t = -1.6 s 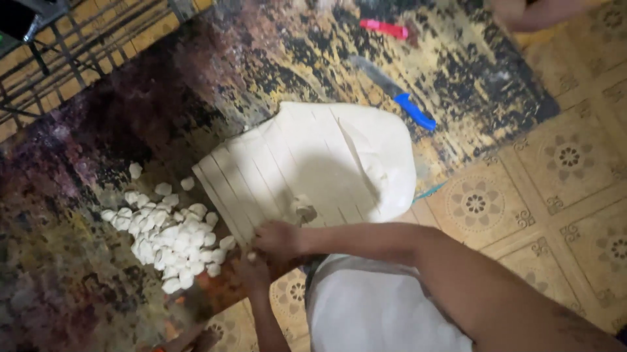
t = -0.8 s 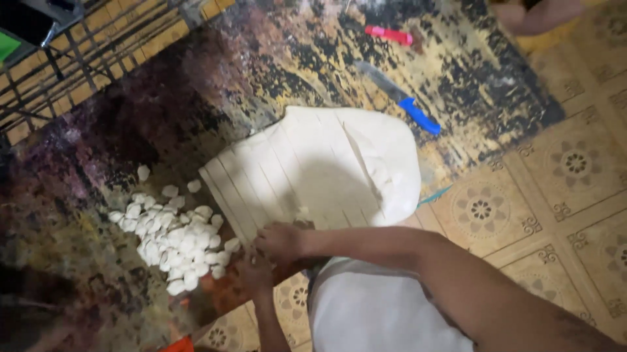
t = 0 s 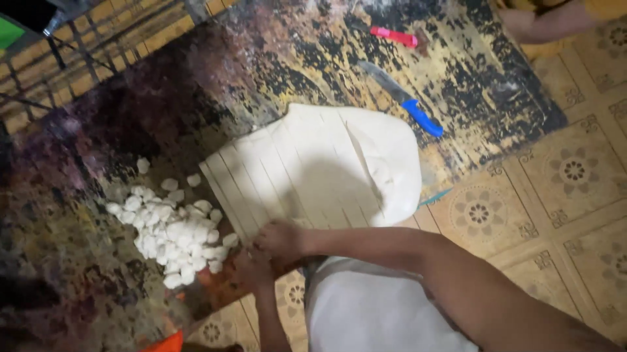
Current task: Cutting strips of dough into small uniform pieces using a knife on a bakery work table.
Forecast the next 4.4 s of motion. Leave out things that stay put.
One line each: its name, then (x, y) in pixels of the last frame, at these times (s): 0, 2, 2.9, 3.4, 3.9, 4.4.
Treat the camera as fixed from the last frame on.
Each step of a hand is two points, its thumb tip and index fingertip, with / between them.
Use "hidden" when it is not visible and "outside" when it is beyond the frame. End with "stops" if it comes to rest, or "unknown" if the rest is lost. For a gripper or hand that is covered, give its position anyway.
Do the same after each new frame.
left hand: (250, 246)/(255, 245) (207, 243)/(191, 242) (205, 252)/(198, 251) (264, 247)/(268, 251) (221, 246)/(195, 252) (280, 251)/(280, 254)
right hand: (269, 254)/(262, 243) (258, 254)/(237, 249) (245, 280)/(246, 262) (276, 255)/(282, 256) (258, 275)/(256, 261) (272, 260)/(273, 257)

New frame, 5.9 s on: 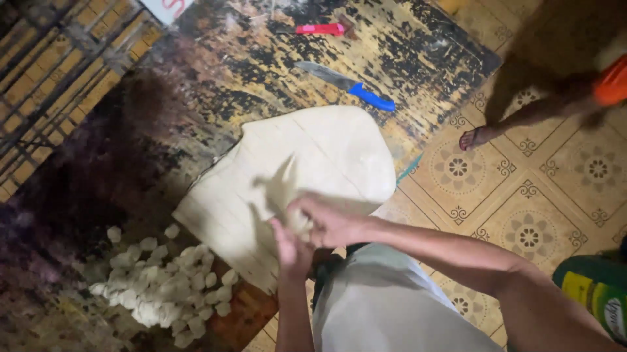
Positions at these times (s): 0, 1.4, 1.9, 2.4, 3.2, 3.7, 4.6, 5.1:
strip of dough: (299, 223) (291, 238) (289, 237) (287, 242) (282, 249) (273, 267) (267, 246) hidden
left hand: (272, 217)/(297, 203) (260, 274)/(262, 273) (250, 279)/(259, 281) (259, 281)/(243, 278) (259, 281)/(250, 275) (199, 302)/(191, 308) (218, 301)/(200, 305) (227, 287)/(240, 289)
right hand: (311, 239)/(298, 213) (277, 284)/(272, 277) (262, 287)/(265, 279) (272, 282)/(262, 275) (267, 295)/(260, 283) (250, 312)/(258, 306) (246, 284)/(247, 281) (267, 288)/(266, 287)

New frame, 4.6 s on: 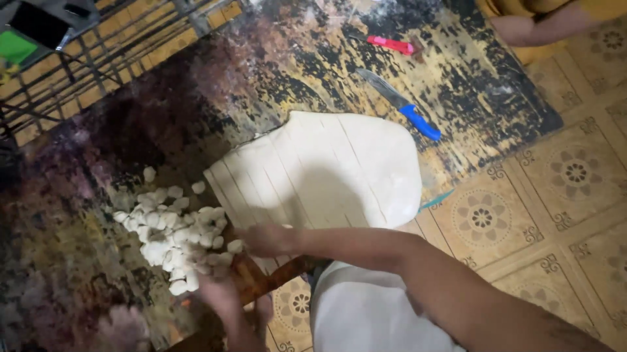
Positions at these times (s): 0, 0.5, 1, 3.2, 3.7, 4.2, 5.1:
blue-handled knife: (401, 105) (401, 105) (401, 105) (401, 105) (401, 105) (398, 103) (207, 199)
left hand: (223, 263)/(205, 261) (232, 254)/(242, 260) (260, 260)/(259, 253) (262, 259)/(275, 269) (227, 264)/(222, 255) (244, 264)/(239, 257) (234, 274)/(230, 265)
right hand: (249, 257)/(251, 255) (267, 268)/(267, 267) (274, 266)/(271, 259) (280, 271)/(276, 259) (408, 106)/(414, 98) (407, 127)/(411, 106) (211, 218)/(192, 192)

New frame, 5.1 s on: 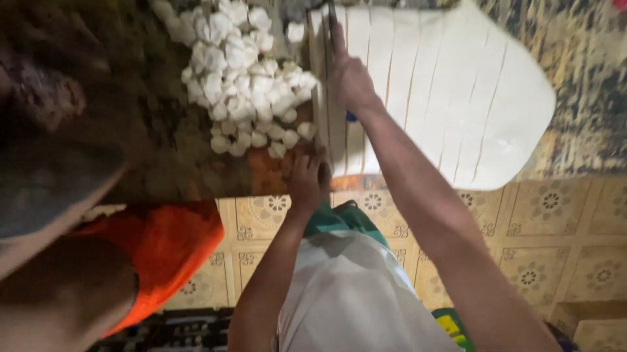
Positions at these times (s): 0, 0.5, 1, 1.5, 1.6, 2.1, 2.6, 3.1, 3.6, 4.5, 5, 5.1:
blue-handled knife: (339, 54) (365, 238) (363, 68) (368, 226) (377, 249) (380, 59) (391, 235) (401, 56) (404, 214) (416, 144) (444, 172) (449, 118)
left hand: (326, 164)/(323, 151) (329, 180)/(333, 172) (321, 165)/(324, 156) (332, 175)/(335, 171) (335, 179)/(338, 176) (327, 160)/(328, 151) (335, 167)/(338, 159) (335, 155)/(334, 149) (337, 165)/(339, 158) (326, 153)/(324, 147) (332, 153)/(330, 145) (337, 151)/(335, 144)
right hand: (339, 83)/(336, 32) (371, 261)/(365, 224) (368, 97)/(368, 51) (374, 253)/(368, 226) (385, 277)/(382, 241) (375, 74)/(384, 31) (400, 265)/(398, 228) (400, 90)/(417, 41) (412, 236)/(413, 197) (423, 148)/(430, 114) (450, 194)/(467, 162) (450, 142)/(471, 103)

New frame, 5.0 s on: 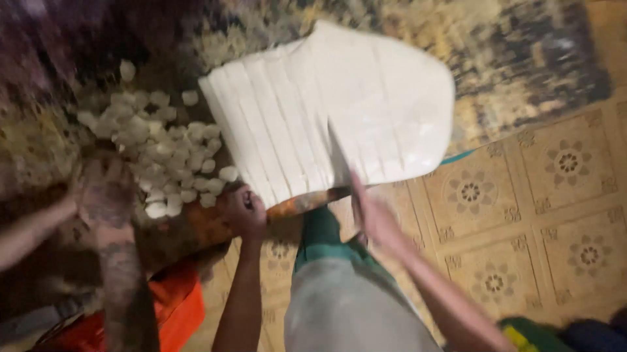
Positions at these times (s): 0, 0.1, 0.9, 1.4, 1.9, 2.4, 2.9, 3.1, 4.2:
blue-handled knife: (350, 180) (334, 127) (380, 249) (323, 47) (391, 232) (353, 49) (401, 196) (432, 242) (451, 241)
left hand: (249, 195)/(248, 189) (251, 192)/(249, 186) (254, 201)/(249, 193) (254, 189)/(248, 185) (253, 192)/(242, 186) (253, 184)/(249, 181) (247, 192)/(238, 187) (313, 196)/(303, 189) (388, 178)/(389, 173)
right hand: (355, 200)/(354, 164) (337, 151)/(337, 111) (383, 275)/(379, 234) (322, 65)/(317, 25) (390, 257)/(385, 221) (353, 72)/(348, 32) (401, 210)/(392, 173) (435, 266)/(423, 232) (463, 266)/(446, 232)

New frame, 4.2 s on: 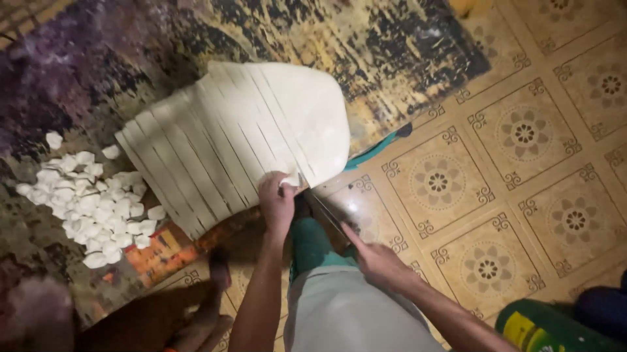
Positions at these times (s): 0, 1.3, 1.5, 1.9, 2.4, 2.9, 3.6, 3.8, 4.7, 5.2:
blue-handled knife: (343, 231) (363, 211) (332, 140) (305, 106) (379, 213) (317, 87) (372, 152) (347, 102) (360, 72) (348, 32)
left hand: (287, 183)/(288, 178) (312, 187)/(308, 175) (324, 183)/(318, 162) (322, 173)/(317, 156) (329, 179)/(327, 173) (336, 163)/(327, 143) (338, 163)/(333, 147) (334, 160)/(330, 144) (284, 127)/(283, 114) (190, 151)/(192, 150)
right hand: (355, 253)/(339, 223) (367, 227)/(359, 197) (330, 154)/(325, 124) (296, 97)/(287, 71) (385, 227)/(378, 197) (310, 80)/(297, 52) (374, 164)/(368, 135) (339, 104)/(328, 72) (371, 84)/(365, 62) (318, 108)/(312, 96)

